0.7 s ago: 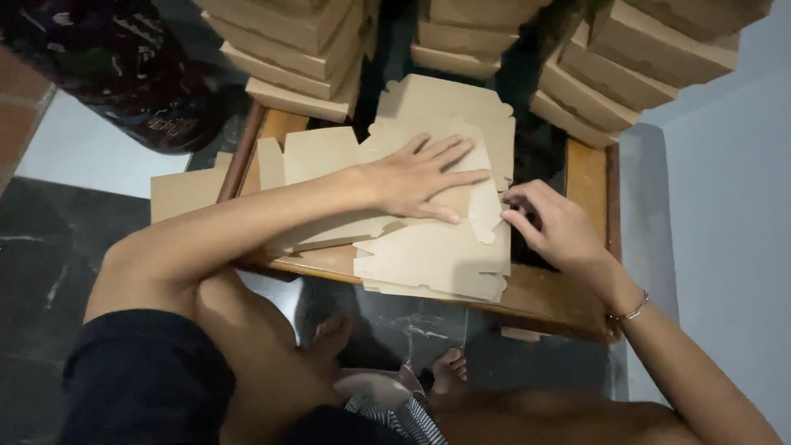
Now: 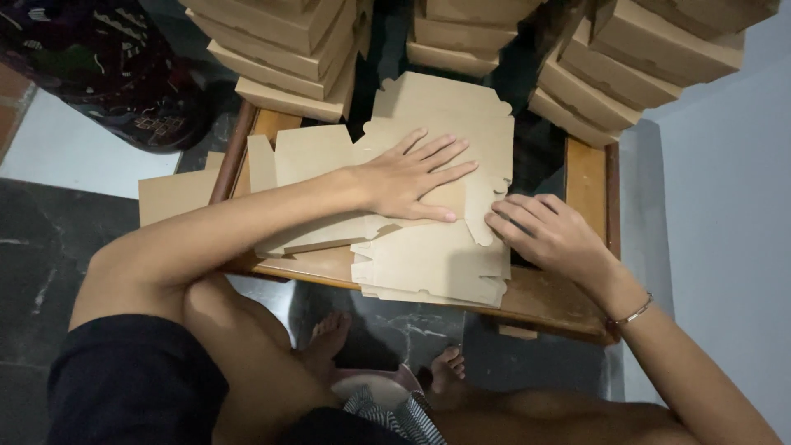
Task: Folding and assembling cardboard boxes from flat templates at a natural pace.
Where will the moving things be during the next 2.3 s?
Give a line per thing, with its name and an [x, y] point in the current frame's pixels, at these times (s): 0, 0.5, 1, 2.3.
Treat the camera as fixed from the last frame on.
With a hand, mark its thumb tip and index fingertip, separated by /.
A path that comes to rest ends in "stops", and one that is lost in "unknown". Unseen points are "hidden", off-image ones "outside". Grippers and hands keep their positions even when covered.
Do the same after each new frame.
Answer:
right hand: [499, 235]/[487, 209] [495, 236]/[484, 219] [503, 227]/[495, 212] [475, 229]/[477, 230]

